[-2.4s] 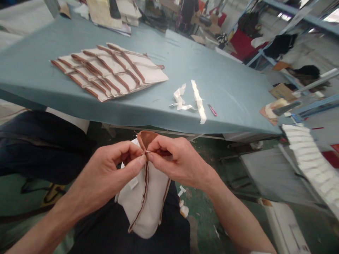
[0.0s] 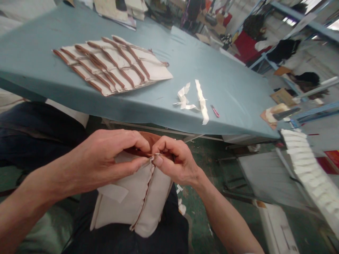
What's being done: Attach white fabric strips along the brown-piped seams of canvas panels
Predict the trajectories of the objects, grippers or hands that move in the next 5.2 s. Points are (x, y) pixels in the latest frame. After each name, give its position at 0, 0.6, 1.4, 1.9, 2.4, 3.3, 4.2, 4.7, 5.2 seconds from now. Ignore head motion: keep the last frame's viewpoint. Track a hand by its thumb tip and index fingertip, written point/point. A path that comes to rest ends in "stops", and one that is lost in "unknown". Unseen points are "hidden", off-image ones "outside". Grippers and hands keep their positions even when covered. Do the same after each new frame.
cream canvas panel with brown seams: (138, 190) (134, 195) (130, 194) (130, 191) (131, 193) (129, 188) stops
left hand: (144, 157)/(147, 160) (140, 160)/(144, 164) (132, 154)/(135, 162) (135, 154)/(134, 161) (137, 156)/(132, 163) (125, 161)/(129, 163) (131, 163)/(137, 165) (132, 162)/(126, 175) (126, 160)/(125, 167)
right hand: (148, 162)/(156, 160) (144, 161)/(153, 160) (133, 162)/(149, 159) (137, 162)/(147, 157) (139, 161)/(150, 161) (134, 160)/(142, 155) (135, 165)/(140, 164) (136, 164)/(141, 167) (130, 171)/(140, 164)

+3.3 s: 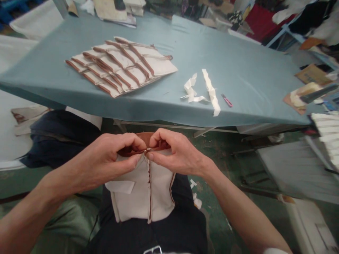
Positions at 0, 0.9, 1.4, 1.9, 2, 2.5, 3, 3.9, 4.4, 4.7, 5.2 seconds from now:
cream canvas panel with brown seams: (144, 182) (145, 184) (146, 184) (145, 184) (142, 185) (139, 188) (139, 186) (146, 191) (145, 185) (144, 182) (145, 178)
left hand: (138, 157)/(142, 159) (143, 158)/(149, 160) (144, 157)/(140, 170) (138, 156)/(138, 163) (136, 157)/(137, 165) (140, 154)/(134, 164) (141, 152)/(138, 160) (154, 156)/(143, 164) (152, 154)/(144, 160) (144, 150)/(147, 154) (141, 147)/(146, 149)
right hand: (146, 155)/(153, 150) (147, 160)/(152, 159) (148, 159)/(153, 162) (143, 165)/(152, 159) (141, 169)/(152, 159) (145, 153)/(156, 157) (138, 157)/(154, 155) (143, 150)/(163, 159) (146, 154)/(164, 158) (152, 152)/(164, 154) (153, 152)/(159, 153)

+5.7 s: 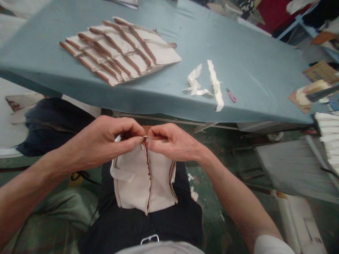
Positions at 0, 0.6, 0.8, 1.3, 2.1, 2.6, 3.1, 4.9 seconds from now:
cream canvas panel with brown seams: (145, 173) (146, 174) (148, 172) (146, 172) (143, 171) (141, 173) (148, 171) (147, 166)
left hand: (141, 141)/(140, 143) (143, 146)/(137, 152) (144, 145)/(139, 153) (141, 147)/(137, 153) (140, 146)/(138, 154) (137, 144)/(140, 147) (134, 147)/(141, 150) unknown
right hand: (148, 145)/(159, 147) (147, 142)/(160, 147) (146, 140)/(159, 147) (149, 143)/(157, 146) (143, 146)/(152, 146) (147, 145)/(151, 147) (146, 150)/(154, 151) (153, 156)/(153, 161)

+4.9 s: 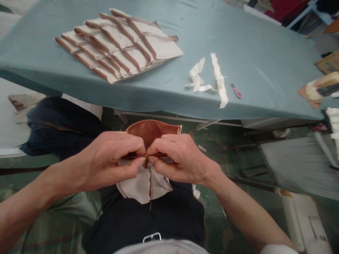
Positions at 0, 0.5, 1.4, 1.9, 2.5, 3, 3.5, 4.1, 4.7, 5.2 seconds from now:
cream canvas panel with brown seams: (147, 168) (139, 188) (131, 211) (126, 205) (133, 191) (133, 200) (147, 177) (165, 189) (158, 182) (155, 179)
right hand: (153, 157)/(154, 163) (151, 162)/(162, 159) (139, 205)/(160, 185) (138, 174)/(154, 171) (151, 158)/(158, 168) (141, 157)/(158, 156) (164, 146)/(171, 149) (159, 159)/(177, 156) (152, 162)/(167, 156) (156, 155)/(159, 157)

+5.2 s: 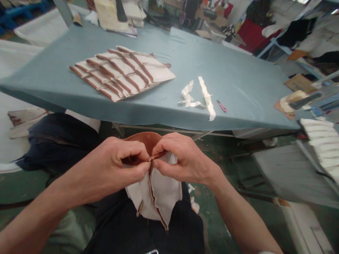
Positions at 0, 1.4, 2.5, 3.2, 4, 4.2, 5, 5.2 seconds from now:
cream canvas panel with brown seams: (154, 182) (149, 182) (146, 178) (150, 176) (153, 177) (154, 178) (148, 176) (150, 176)
left hand: (145, 164)/(140, 176) (139, 161)/(133, 172) (139, 162)/(140, 169) (137, 152)/(139, 160) (132, 158)/(146, 162) (133, 162)/(144, 166) (135, 160)/(140, 168) (137, 162)/(141, 169)
right hand: (154, 161)/(157, 163) (148, 163)/(154, 165) (151, 161)/(150, 163) (151, 157)/(150, 158) (149, 167)/(155, 166) (148, 166)/(154, 166) (148, 157)/(146, 163) (149, 158)/(146, 162)

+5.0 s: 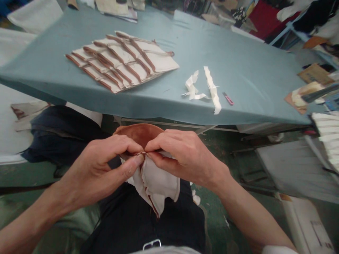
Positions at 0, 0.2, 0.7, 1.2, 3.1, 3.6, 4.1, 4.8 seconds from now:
left hand: (136, 154)/(141, 162) (138, 156)/(143, 163) (144, 162)/(139, 174) (142, 158)/(140, 169) (139, 159)/(143, 164) unknown
right hand: (150, 151)/(147, 157) (150, 152)/(148, 156) (157, 152)/(153, 158) (155, 154)/(154, 160) (147, 160)/(153, 159) (155, 159)/(155, 164) (156, 159)/(156, 165) (154, 160)/(155, 167)

